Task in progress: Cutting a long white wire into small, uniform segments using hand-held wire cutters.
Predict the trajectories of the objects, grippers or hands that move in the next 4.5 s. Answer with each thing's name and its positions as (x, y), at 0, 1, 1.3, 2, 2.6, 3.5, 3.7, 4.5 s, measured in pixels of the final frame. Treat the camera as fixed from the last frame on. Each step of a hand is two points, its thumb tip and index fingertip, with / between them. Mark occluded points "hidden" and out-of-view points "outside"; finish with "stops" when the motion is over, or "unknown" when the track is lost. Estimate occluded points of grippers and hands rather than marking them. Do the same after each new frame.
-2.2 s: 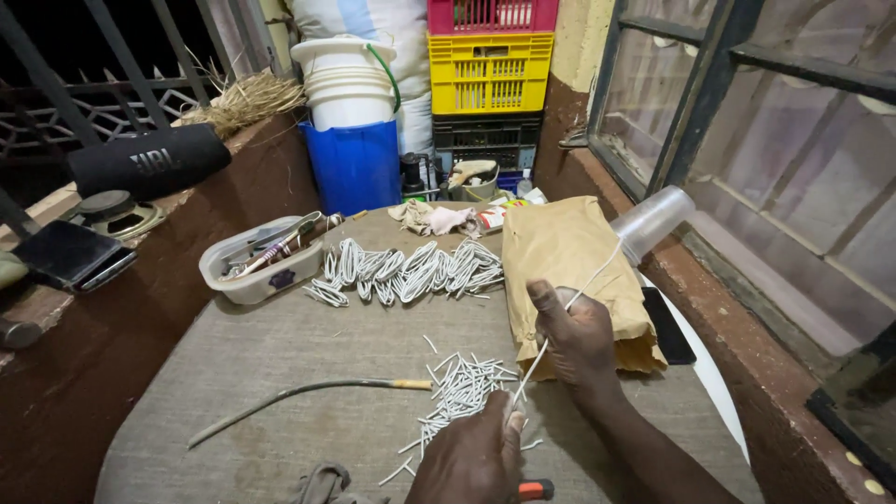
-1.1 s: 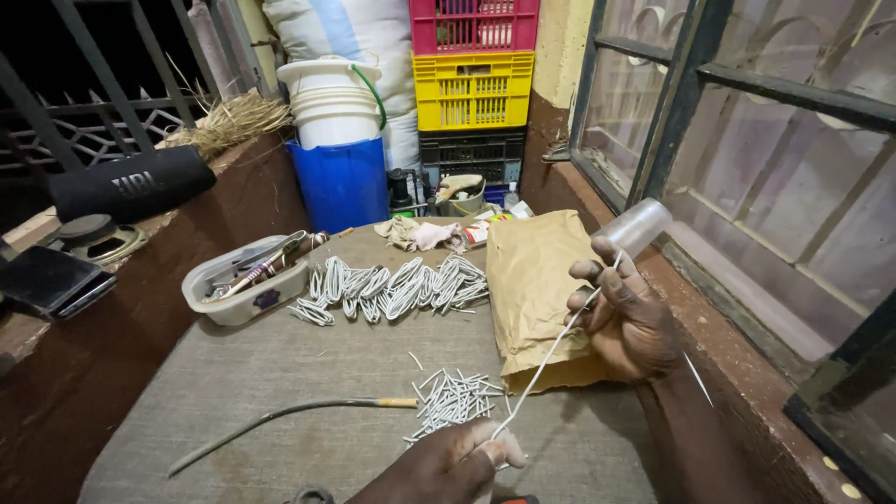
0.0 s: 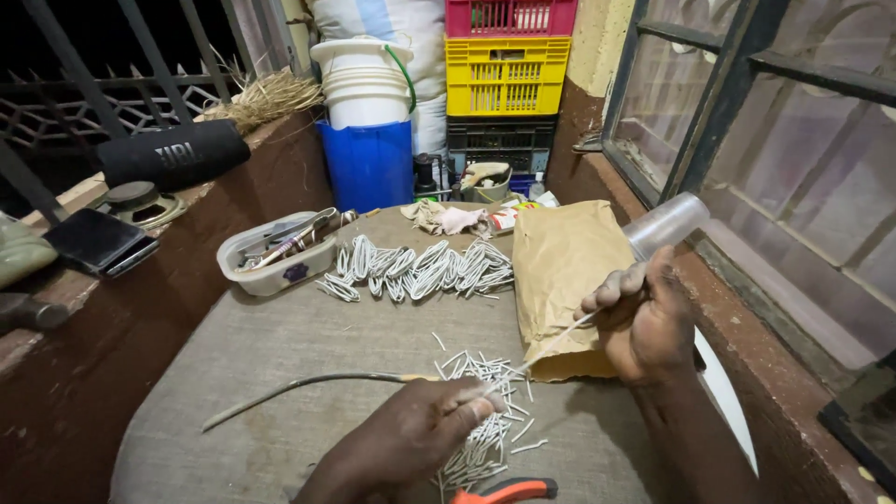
long white wire: (521, 368) (341, 418) (348, 420) (351, 423) (377, 419) (326, 423) (329, 415) (345, 428)
orange-handled wire cutters: (497, 493) (497, 493) outside (599, 438) (597, 420) (505, 372) (504, 379) (510, 382)
left hand: (488, 405)/(496, 425) (455, 395)/(468, 377) (470, 395)/(466, 399) (473, 388)/(461, 399) (487, 397)/(478, 405) (439, 357)/(434, 351) (443, 358)/(434, 353) (473, 370)/(466, 347)
right hand: (669, 250)/(631, 289) (539, 477)/(541, 460) outside/(511, 472) (629, 434)/(636, 464) (613, 453)/(628, 464) (527, 427)/(503, 407) (521, 436)/(491, 402) (487, 409)/(486, 380)

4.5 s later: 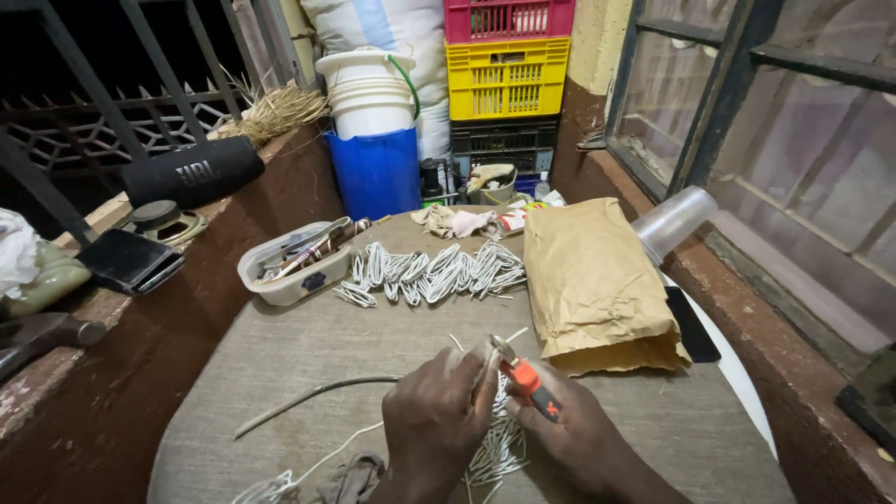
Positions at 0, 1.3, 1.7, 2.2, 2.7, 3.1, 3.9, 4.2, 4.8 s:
long white wire: (372, 427) (369, 406) (375, 417) (376, 420) (350, 436) (348, 442) (350, 458) (357, 460) (359, 424)
orange-handled wire cutters: (526, 378) (544, 385) (536, 385) (538, 385) (542, 381) (531, 398) (535, 389) (535, 389) (549, 377)
left hand: (492, 366)/(483, 345) (483, 365)/(487, 343) (499, 375)/(489, 379) (498, 378)/(500, 364) (485, 377)/(494, 361) (490, 383)/(482, 406) (482, 372)/(480, 369) (497, 382)/(498, 377) (492, 375)/(479, 381)
right hand: (507, 404)/(503, 376) (529, 402)/(525, 372) (517, 397)/(525, 354) (518, 398)/(525, 367) (519, 399)/(545, 430) (518, 422)/(505, 451) (516, 407)/(525, 354) (519, 405)/(525, 362) (528, 391)/(542, 418)

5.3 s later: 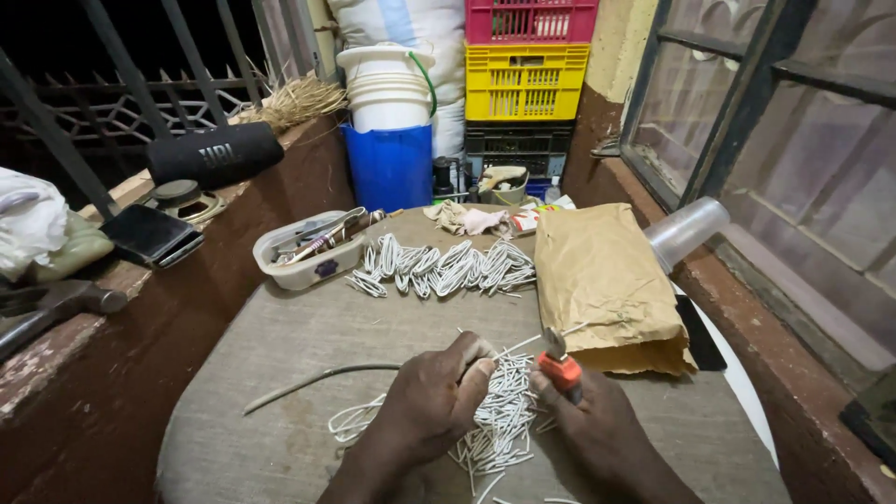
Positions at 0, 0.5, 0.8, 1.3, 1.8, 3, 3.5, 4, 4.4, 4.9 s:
long white wire: (370, 413) (375, 425) (380, 423) (378, 410) (364, 402) (390, 433) (381, 421) (485, 354) (491, 352) (492, 344)
orange-handled wire cutters: (560, 371) (541, 383) (540, 384) (546, 382) (547, 372) (540, 386) (529, 389) (543, 369) (552, 366) (547, 371)
left hand: (490, 368)/(481, 372) (502, 369)/(502, 368) (504, 373)/(502, 378) (500, 377)/(497, 356) (489, 366)/(486, 347) (514, 379)/(501, 368) (503, 372)/(490, 355) (478, 371)/(467, 351) (483, 366)/(472, 368) (480, 356)/(481, 346)
right hand: (534, 379)/(527, 397) (521, 393)/(524, 355) (518, 395)/(519, 379) (523, 390)/(540, 438) (524, 381)/(540, 414) (516, 398)/(517, 394) (511, 417)/(522, 406) (517, 383)/(514, 369) (534, 378)/(527, 367) (534, 390)/(532, 383)

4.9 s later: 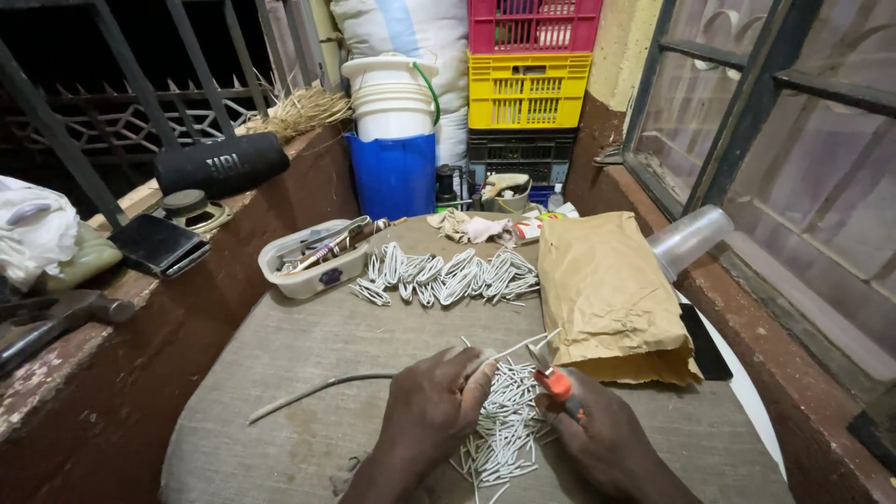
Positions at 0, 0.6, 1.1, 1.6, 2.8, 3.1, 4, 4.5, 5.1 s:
long white wire: (501, 356) (512, 361) (515, 366) (508, 370) (485, 374) (423, 393) (559, 443) (555, 421) (547, 391)
orange-handled wire cutters: (557, 384) (547, 389) (556, 386) (545, 397) (537, 477) stops
left hand: (490, 368)/(490, 357) (505, 375)/(497, 363) (514, 383)/(501, 356) (504, 373)/(508, 374) (478, 348)/(482, 403) (396, 322)/(415, 343) (568, 472)/(526, 455) (544, 442)/(538, 444) (524, 406)/(506, 398)
right hand: (543, 402)/(542, 395) (527, 413)/(533, 358) (532, 401)/(528, 376) (527, 414)/(520, 422) (504, 360)/(516, 394) (520, 366)/(514, 395) (571, 331)/(551, 356) (581, 323)/(558, 343) (600, 322)/(576, 334)

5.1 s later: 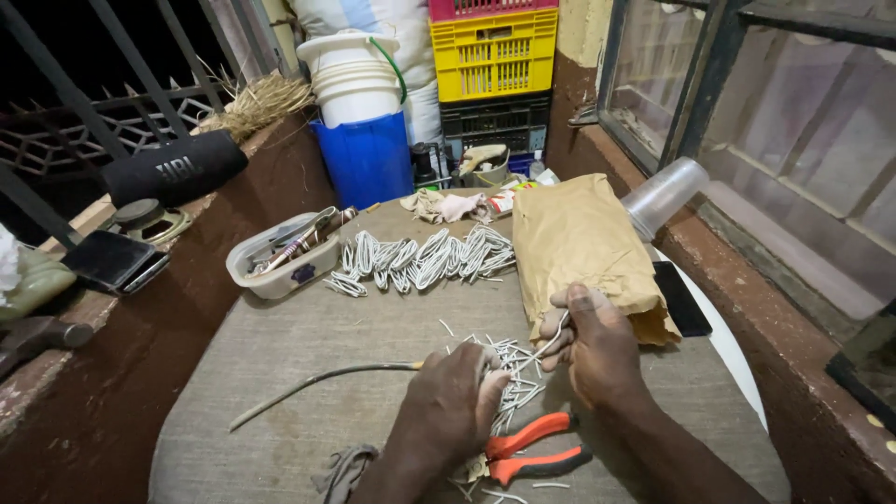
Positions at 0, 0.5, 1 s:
long white wire: (528, 363) (525, 366) (515, 346)
left hand: (504, 380)/(486, 374) (520, 398)/(484, 388) (498, 373)/(475, 384)
right hand: (576, 289)/(554, 303) (561, 296)/(539, 314) (548, 299)/(527, 309)

